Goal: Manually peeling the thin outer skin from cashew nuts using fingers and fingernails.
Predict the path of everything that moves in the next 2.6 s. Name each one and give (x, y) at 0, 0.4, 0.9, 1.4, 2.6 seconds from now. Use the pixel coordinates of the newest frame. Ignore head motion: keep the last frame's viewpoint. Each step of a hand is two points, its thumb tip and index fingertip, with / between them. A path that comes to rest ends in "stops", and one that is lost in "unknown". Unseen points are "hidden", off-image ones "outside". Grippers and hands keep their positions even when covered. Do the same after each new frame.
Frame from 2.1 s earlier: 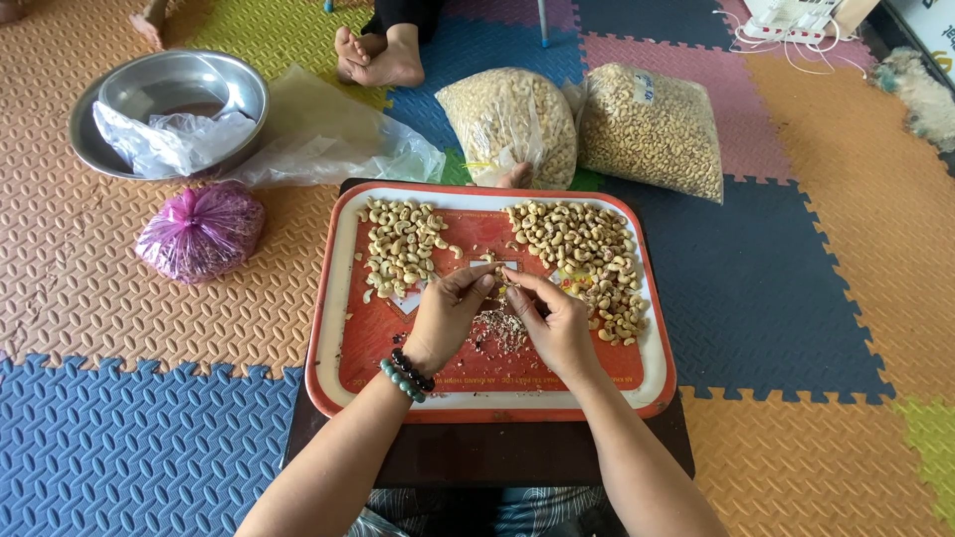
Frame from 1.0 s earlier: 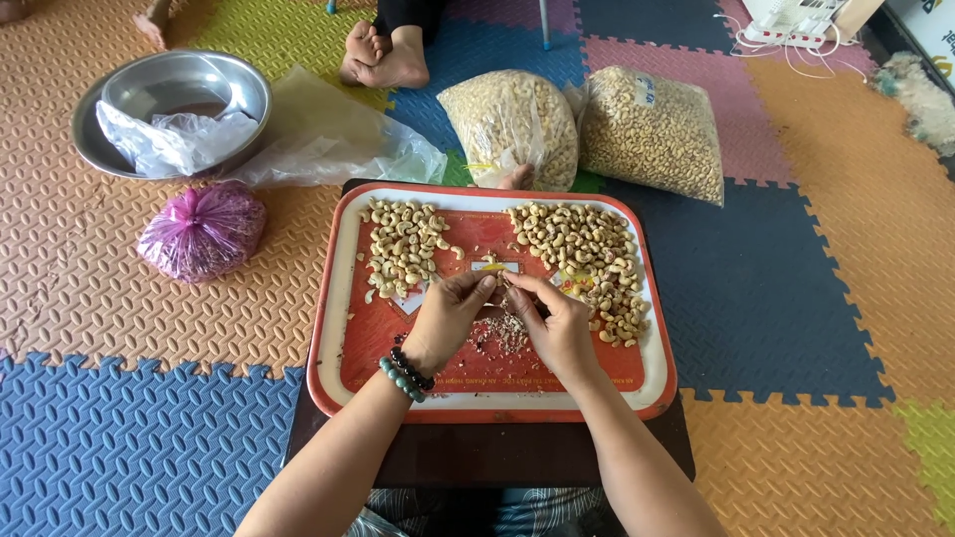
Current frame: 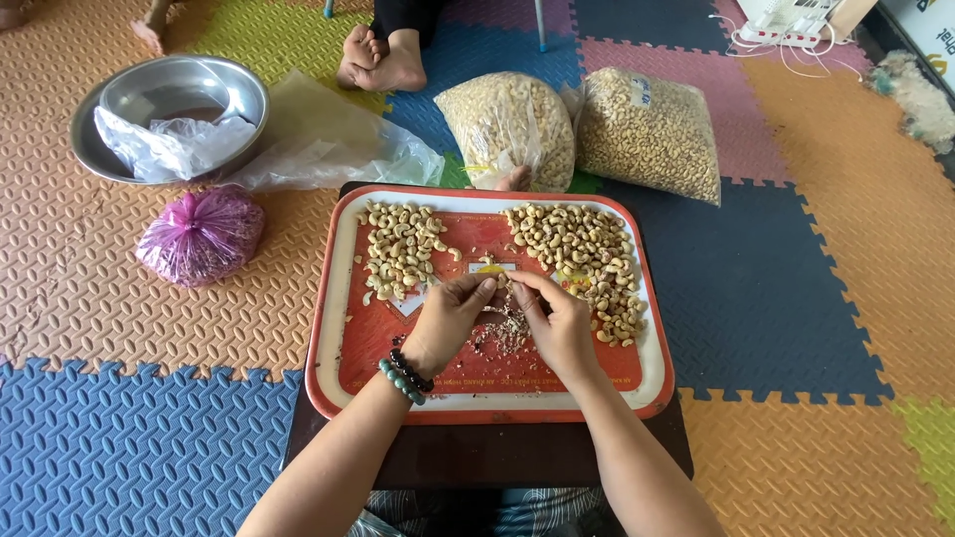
right hand: (518, 286)/(505, 276) (515, 290)/(506, 278) (515, 287)/(506, 276) (509, 295)/(501, 276) (509, 306)/(499, 282)

